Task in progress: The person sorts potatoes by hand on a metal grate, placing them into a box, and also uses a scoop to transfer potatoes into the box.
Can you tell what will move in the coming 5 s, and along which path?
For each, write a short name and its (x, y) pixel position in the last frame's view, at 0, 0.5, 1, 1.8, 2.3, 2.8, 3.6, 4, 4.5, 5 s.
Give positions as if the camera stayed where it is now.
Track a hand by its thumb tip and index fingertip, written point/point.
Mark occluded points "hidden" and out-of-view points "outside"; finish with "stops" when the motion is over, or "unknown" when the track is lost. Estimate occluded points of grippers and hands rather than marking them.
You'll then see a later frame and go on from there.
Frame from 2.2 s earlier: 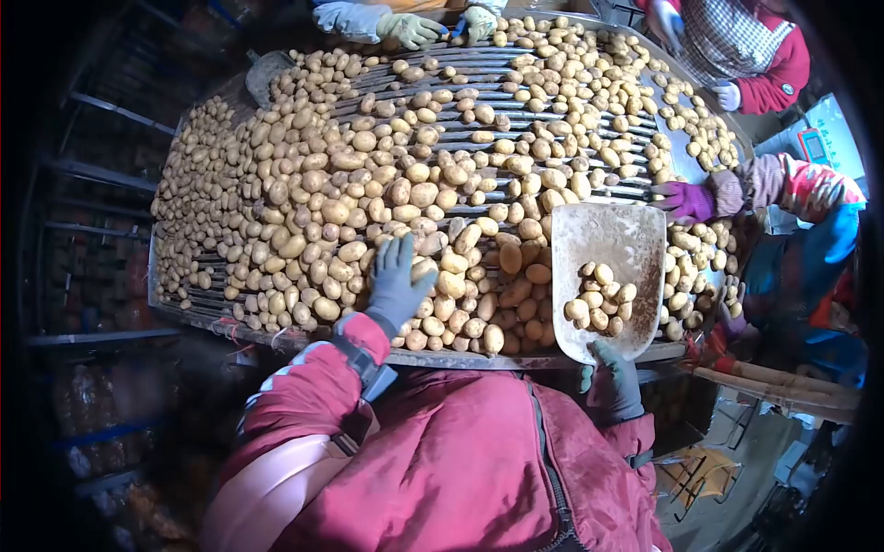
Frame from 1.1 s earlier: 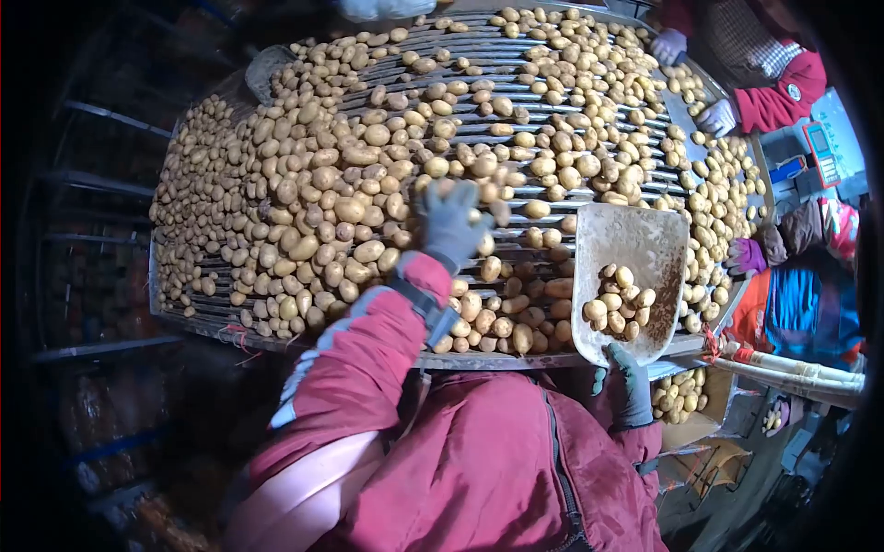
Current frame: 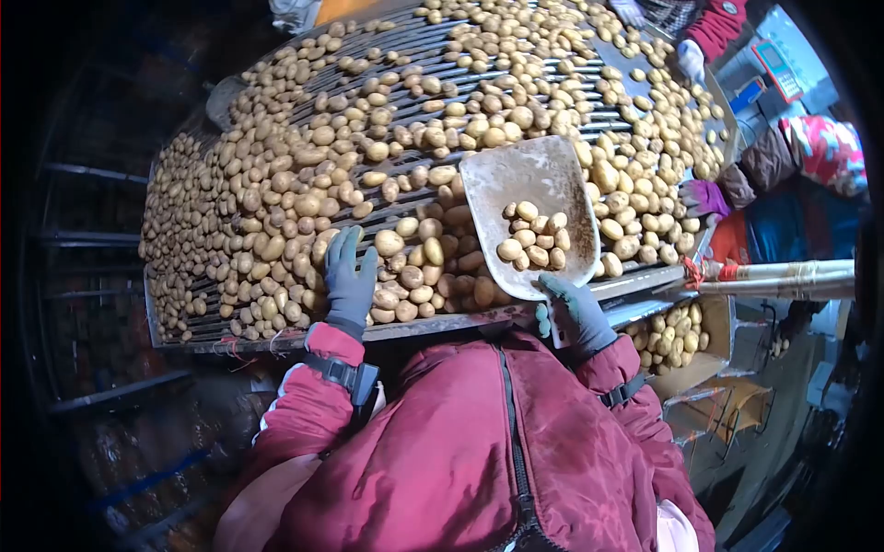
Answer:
metal scoop: (532, 218) (551, 245) (569, 298) (707, 439) (744, 373) (721, 415) (270, 237) (216, 270) stops
batch of small potatoes: (533, 236) (550, 267) (562, 323) (698, 443) (737, 356) hidden hidden hidden hidden hidden
left hand: (374, 253)/(359, 229) (514, 280)/(517, 262) (427, 206)/(426, 186) (557, 299)/(574, 271) (557, 301)/(574, 272) (559, 299)/(567, 271) (267, 273)/(283, 267) (255, 274)/(278, 269) (443, 255)/(453, 234) (338, 256)/(332, 241)
right hand: (546, 274)/(536, 287) (555, 309)/(541, 317) (549, 355)/(534, 367) (689, 442)/(677, 438) (721, 380)/(720, 380) (693, 444)/(689, 437) (392, 338)/(388, 312) (476, 287)/(473, 261) (543, 215)/(549, 196) (469, 235)/(473, 219)

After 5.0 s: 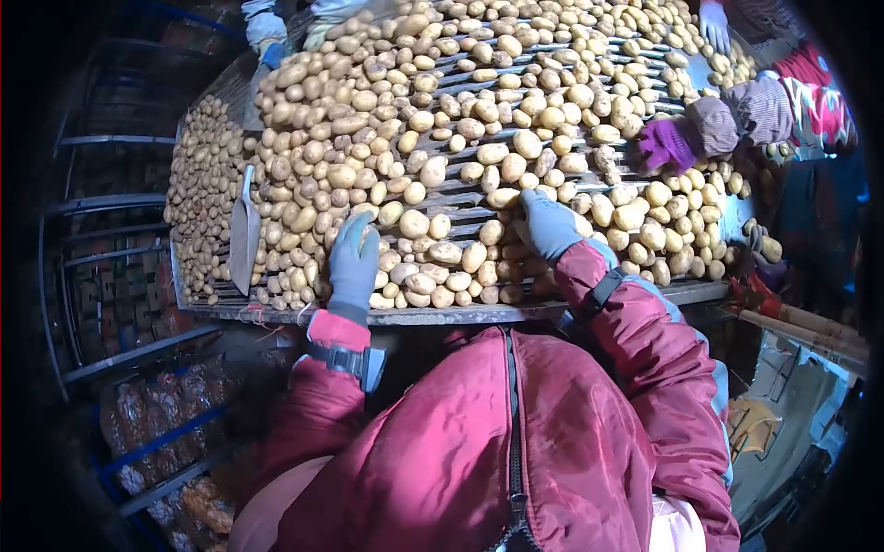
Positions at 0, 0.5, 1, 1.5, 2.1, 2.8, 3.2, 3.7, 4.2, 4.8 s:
left hand: (373, 234)/(367, 217) (433, 300)/(433, 273) (392, 239)/(374, 209) (439, 233)/(440, 212) (479, 224)/(483, 207) (500, 271)/(505, 255) (498, 199)/(501, 181) (522, 249)/(520, 230) (507, 238)/(513, 225) (520, 233)/(519, 217)
right hand: (517, 223)/(523, 206) (542, 202)/(530, 197) (479, 248)/(467, 245) (530, 282)/(514, 288) (598, 310)/(588, 304) (586, 270)/(574, 275) (580, 256)/(563, 257) (579, 261)/(564, 266) (553, 251)/(546, 246) (574, 262)/(561, 263)

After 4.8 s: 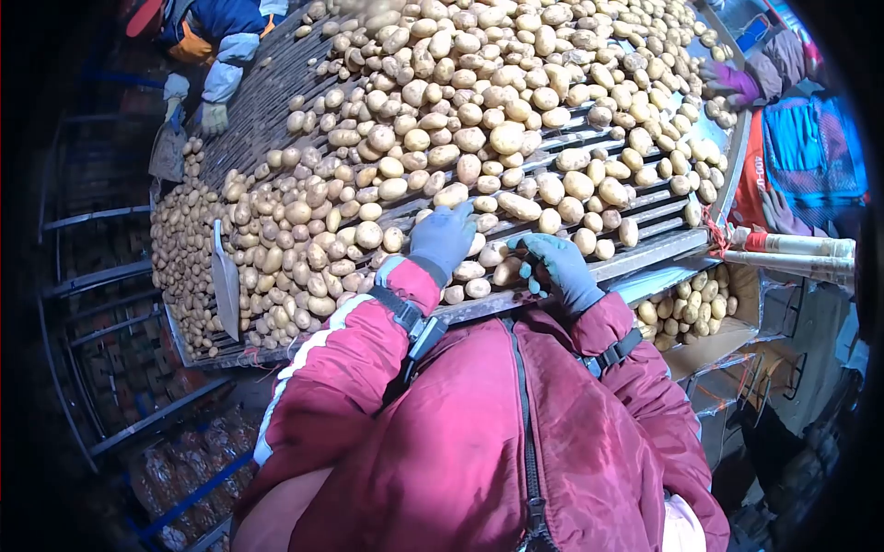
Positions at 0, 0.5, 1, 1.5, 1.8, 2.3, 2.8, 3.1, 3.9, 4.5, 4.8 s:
handful of small potatoes: hidden hidden hidden (437, 222) (419, 228) (538, 298) (610, 404) (614, 433) (600, 427) (588, 459) (627, 447)
left hand: (471, 228)/(467, 212) (472, 224)/(466, 208) (472, 221)/(466, 215) (447, 231)/(445, 214) (416, 238)/(420, 228) (517, 318)/(529, 295) (549, 307)/(582, 282) (534, 294)/(577, 274) (543, 305)/(578, 278) stops
right hand: (527, 244)/(517, 248) (515, 188)/(523, 177) (524, 196)/(529, 195) (519, 236)/(523, 223) (509, 237)/(516, 226) (523, 294)/(512, 289) (612, 395)/(618, 378) (621, 425)/(628, 414) (618, 420)/(615, 421) (604, 458)/(601, 457) (620, 458)/(619, 452)

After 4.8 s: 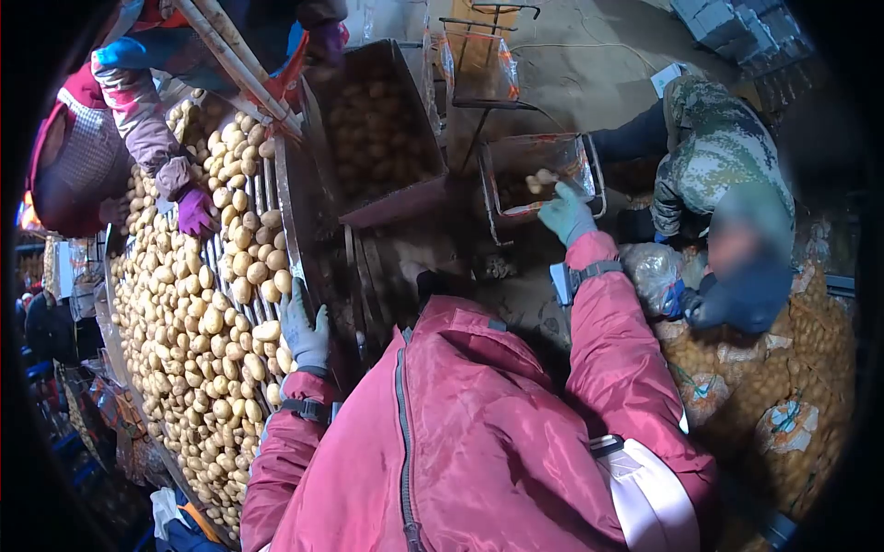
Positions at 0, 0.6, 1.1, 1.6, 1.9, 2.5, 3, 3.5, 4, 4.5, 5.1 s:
left hand: (322, 311)/(295, 281) (321, 304)/(296, 275) (321, 303)/(295, 271) (313, 308)/(288, 282) (324, 325)/(296, 299) (334, 343)/(305, 314) (339, 345)/(310, 317) (321, 353)/(293, 336) (262, 295)/(238, 287) (186, 328)/(166, 329) (232, 357)/(209, 357)
right hand: (553, 189)/(548, 190) (513, 241)/(506, 244) (561, 267)/(555, 264) (566, 305)/(561, 309) (575, 291)/(567, 292) (549, 259)/(540, 265) (462, 261)/(455, 270) (291, 288)/(290, 293) (266, 253)/(272, 264) (292, 221)/(292, 234) (240, 321)/(239, 324)

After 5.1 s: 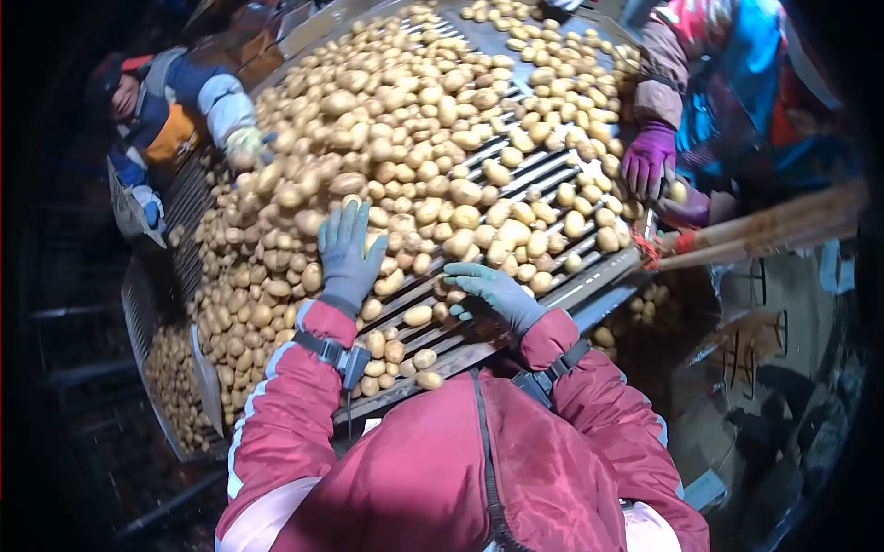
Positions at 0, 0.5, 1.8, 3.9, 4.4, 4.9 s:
large yellow potato: hidden hidden (425, 255) (635, 356) hidden hidden
left hand: (386, 243)/(373, 211) (499, 248)/(498, 215) (371, 267)/(368, 252) (333, 273)/(330, 257) (392, 324)/(390, 303) (343, 284)/(334, 266)
right hand: (455, 284)/(443, 271) (498, 247)/(497, 245) (422, 259)/(430, 233) (655, 344)/(652, 331) (412, 276)/(405, 252) (450, 269)/(440, 266)

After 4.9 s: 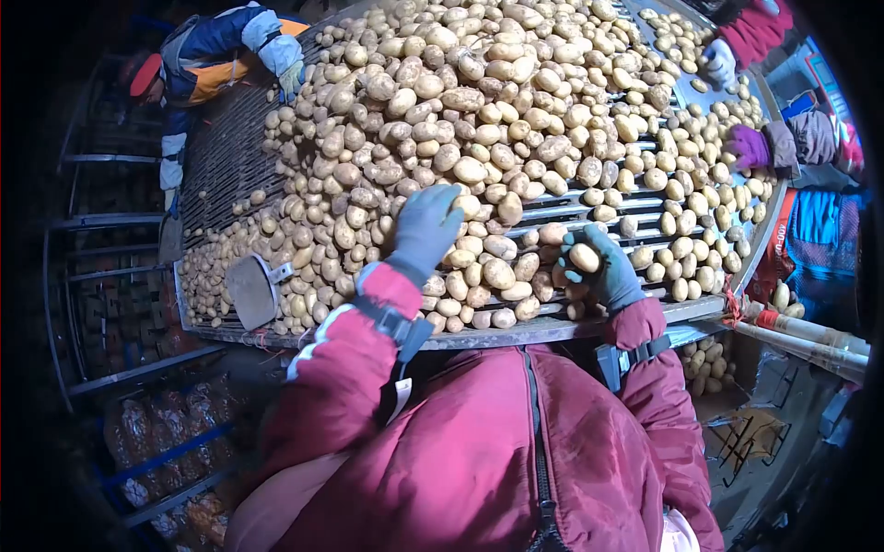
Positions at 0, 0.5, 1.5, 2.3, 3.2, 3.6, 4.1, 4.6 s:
large oval potato: (584, 258) (576, 311) (544, 325) (538, 339) (572, 347) (660, 383) hidden hidden
oblong yellow potato: hidden hidden hidden hidden hidden (524, 228) (570, 273) (536, 271)
left hand: (460, 215)/(456, 193) (483, 225)/(480, 199) (504, 258)/(507, 240) (517, 255)/(530, 233) (517, 240)/(523, 229) (526, 238)/(529, 222) (568, 267)/(575, 261) (533, 265)/(533, 263)
right hand: (577, 246)/(567, 238) (570, 278)/(561, 267) (534, 299)/(527, 286) (546, 326)/(535, 310) (591, 339)/(568, 327) (671, 380)/(661, 360) (695, 386)/(690, 378) (692, 376)/(690, 369)

